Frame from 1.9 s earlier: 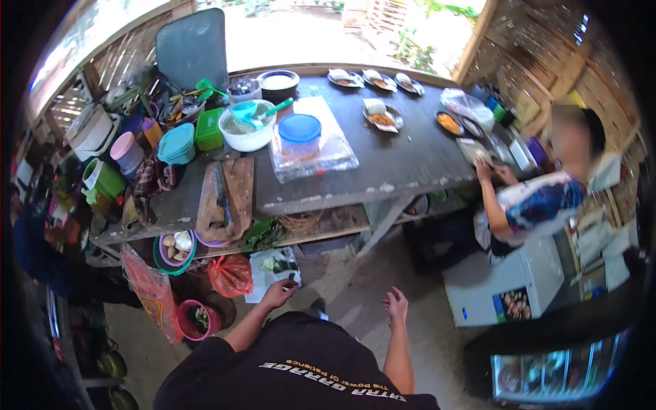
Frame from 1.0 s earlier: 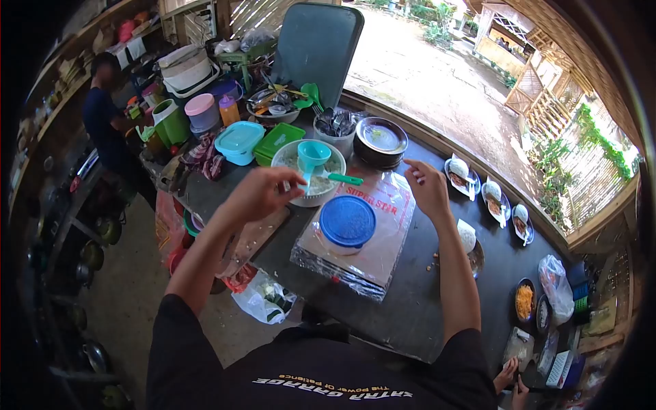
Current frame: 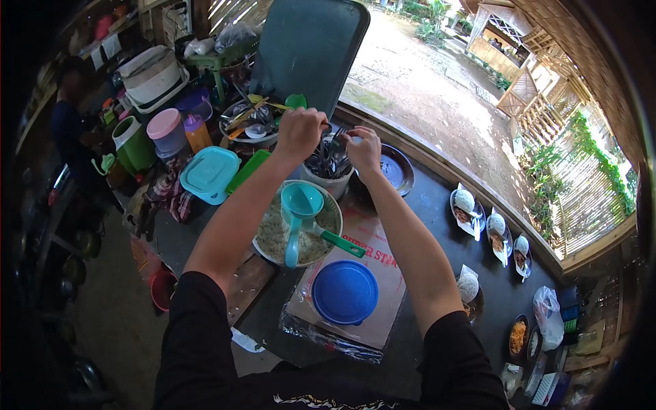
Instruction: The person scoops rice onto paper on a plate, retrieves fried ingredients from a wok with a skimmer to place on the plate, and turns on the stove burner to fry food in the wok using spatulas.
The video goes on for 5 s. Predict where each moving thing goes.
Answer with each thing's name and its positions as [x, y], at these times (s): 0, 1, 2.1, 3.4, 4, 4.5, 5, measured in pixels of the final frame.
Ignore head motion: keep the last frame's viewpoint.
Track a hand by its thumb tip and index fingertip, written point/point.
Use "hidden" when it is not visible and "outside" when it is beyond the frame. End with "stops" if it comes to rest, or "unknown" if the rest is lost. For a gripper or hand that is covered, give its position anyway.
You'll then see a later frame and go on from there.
plate of rice and fried food on paper: [470, 297] [470, 297] [464, 306] [455, 280] [455, 257] stops
metal fork: [341, 141] [445, 316] [477, 325] [468, 262] stops
left hand: [325, 125]/[323, 125] [459, 326]/[457, 328] [470, 294]/[467, 285] [439, 272]/[436, 260] [433, 248]/[431, 235] [438, 245]/[434, 234] [461, 304]/[461, 294]
right hand: [342, 136]/[346, 135] [457, 334]/[463, 333] [483, 337]/[480, 334] [476, 302]/[479, 295] [476, 277]/[479, 270] [475, 273]/[479, 267] [479, 320]/[479, 313]

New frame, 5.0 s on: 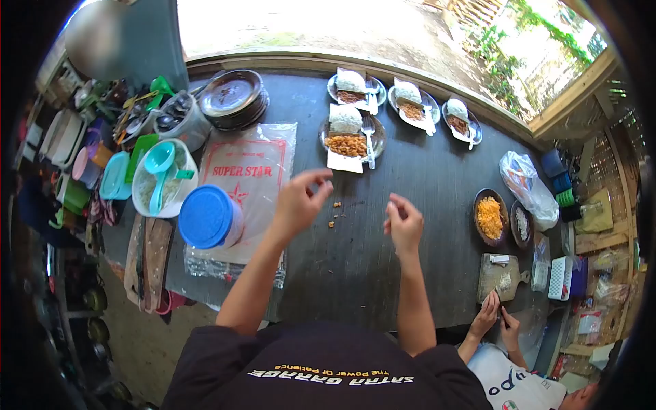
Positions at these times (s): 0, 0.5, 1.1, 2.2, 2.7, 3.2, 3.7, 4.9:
left hand: [330, 188]/[329, 176] [295, 345]/[291, 341] [247, 409]/[249, 408] outside outside [99, 369]/[100, 368] [80, 333]/[81, 332] [36, 242]/[40, 243]
right hand: [392, 205]/[392, 196] [303, 308]/[298, 298] [294, 350]/[293, 345] [151, 365]/[153, 363] [121, 360]/[122, 360] [120, 337]/[121, 335] [77, 296]/[79, 294] [53, 220]/[53, 217]

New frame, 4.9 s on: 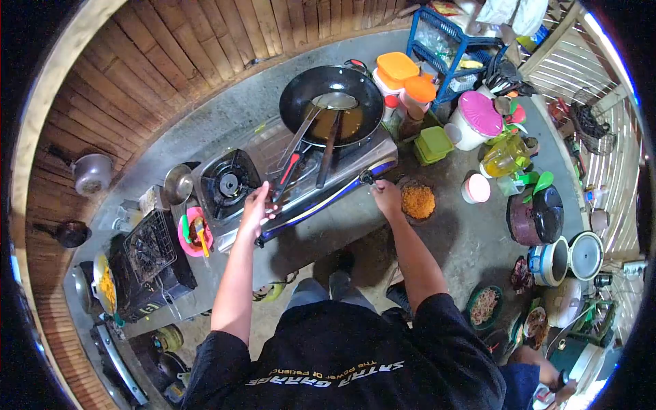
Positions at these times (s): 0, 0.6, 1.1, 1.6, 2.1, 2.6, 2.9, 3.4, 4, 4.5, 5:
left hand: [267, 183]/[273, 189] [285, 175]/[286, 183] [285, 174]/[288, 184] [285, 175]/[288, 185] [285, 175]/[287, 182] [286, 175]/[288, 181] [285, 174]/[288, 181] [285, 175]/[288, 179] [286, 175]/[289, 180] [286, 174]/[289, 181] [284, 182]/[287, 186]
right hand: [373, 188]/[377, 183] [368, 181]/[370, 176] [371, 184]/[370, 180] [370, 182]/[369, 178] [369, 179]/[372, 178] [368, 185]/[368, 182] [370, 183]/[370, 179] [369, 184]/[371, 179] [396, 191]/[401, 179] [409, 208]/[409, 195] [408, 201]/[408, 200]

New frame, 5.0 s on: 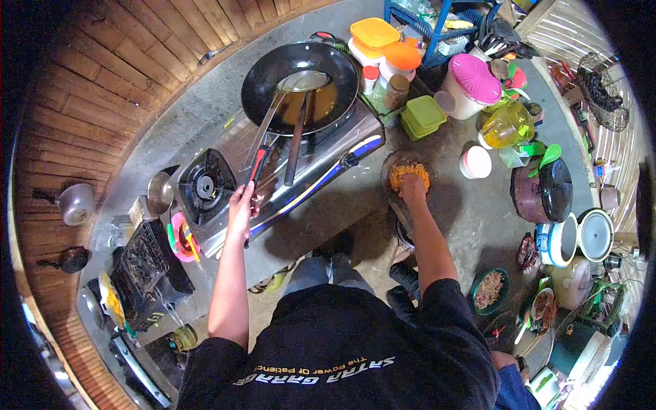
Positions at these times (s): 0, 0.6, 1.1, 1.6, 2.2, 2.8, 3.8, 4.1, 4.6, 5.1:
round wire mesh skimmer: [301, 82] [301, 82] [301, 82] [301, 82] [301, 82] [301, 82] [290, 79] [283, 81] [263, 76] [257, 75]
metal spatula with dark handle: [297, 138] [297, 138] [297, 138] [297, 138] [297, 138] [298, 132] [335, 124] [327, 127] [344, 83] [347, 90]
handful of crumb-coated food pieces: hidden [417, 181] [433, 172] [383, 89] [309, 108] [309, 108] [309, 108] [293, 109] [282, 109] [282, 109]
left hand: [251, 183]/[257, 186] [251, 183]/[256, 186] [251, 183]/[255, 190] [250, 182]/[256, 184] [249, 183]/[253, 189] [243, 152]/[244, 151] [236, 139]/[233, 141] [231, 152]/[231, 157] [231, 157]/[235, 167] [233, 156]/[237, 159]
right hand: [401, 181]/[401, 178] [411, 175]/[415, 174] [432, 167]/[431, 162] [391, 89]/[386, 85] [330, 87]/[329, 85] [292, 148]/[303, 136] [380, 179]/[375, 148] [358, 163]/[354, 140] [373, 123]/[376, 109] [373, 123]/[375, 100]

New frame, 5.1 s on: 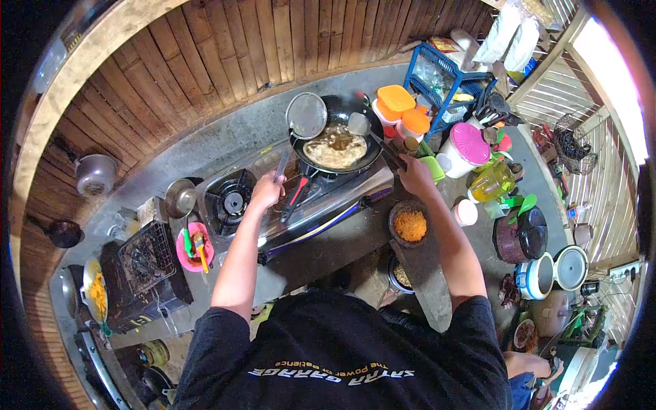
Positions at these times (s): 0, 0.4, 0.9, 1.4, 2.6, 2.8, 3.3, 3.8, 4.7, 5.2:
round wire mesh skimmer: [306, 116] [311, 118] [323, 113] [331, 113] [309, 118] stops
metal spatula with dark handle: [381, 143] [373, 145] [373, 144] [370, 137] [379, 145] [378, 145] [374, 143] [369, 160] [380, 138] [365, 160]
left hand: [282, 177]/[282, 181] [281, 174]/[281, 179] [287, 167]/[286, 171] [289, 166]/[288, 169] [291, 181]/[287, 184] stops
right hand: [400, 171]/[402, 155] [403, 176]/[399, 156] [406, 179]/[393, 158] [403, 180]/[394, 160] [397, 174]/[401, 159] [393, 172]/[395, 157] [397, 168]/[397, 154] [396, 179]/[393, 166] [401, 165]/[401, 152] [395, 180]/[392, 169]

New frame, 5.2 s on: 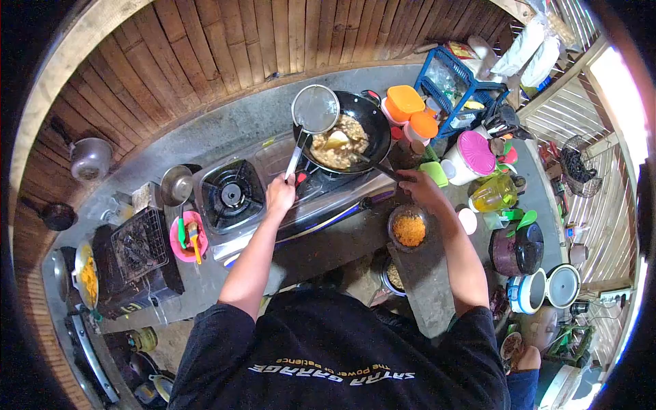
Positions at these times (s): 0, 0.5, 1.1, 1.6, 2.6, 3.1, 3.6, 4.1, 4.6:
metal spatula with dark handle: [371, 162] [374, 152] [392, 141] [374, 156] [380, 141] [375, 166] [384, 136] [363, 154] [388, 157]
right hand: [401, 186]/[399, 175] [389, 169]/[389, 158] [410, 174]/[412, 159] [402, 182]/[400, 170] [406, 169]/[405, 154] [405, 184]/[401, 174] [398, 163]/[400, 147] [394, 173]/[390, 157] [413, 177]/[411, 166]

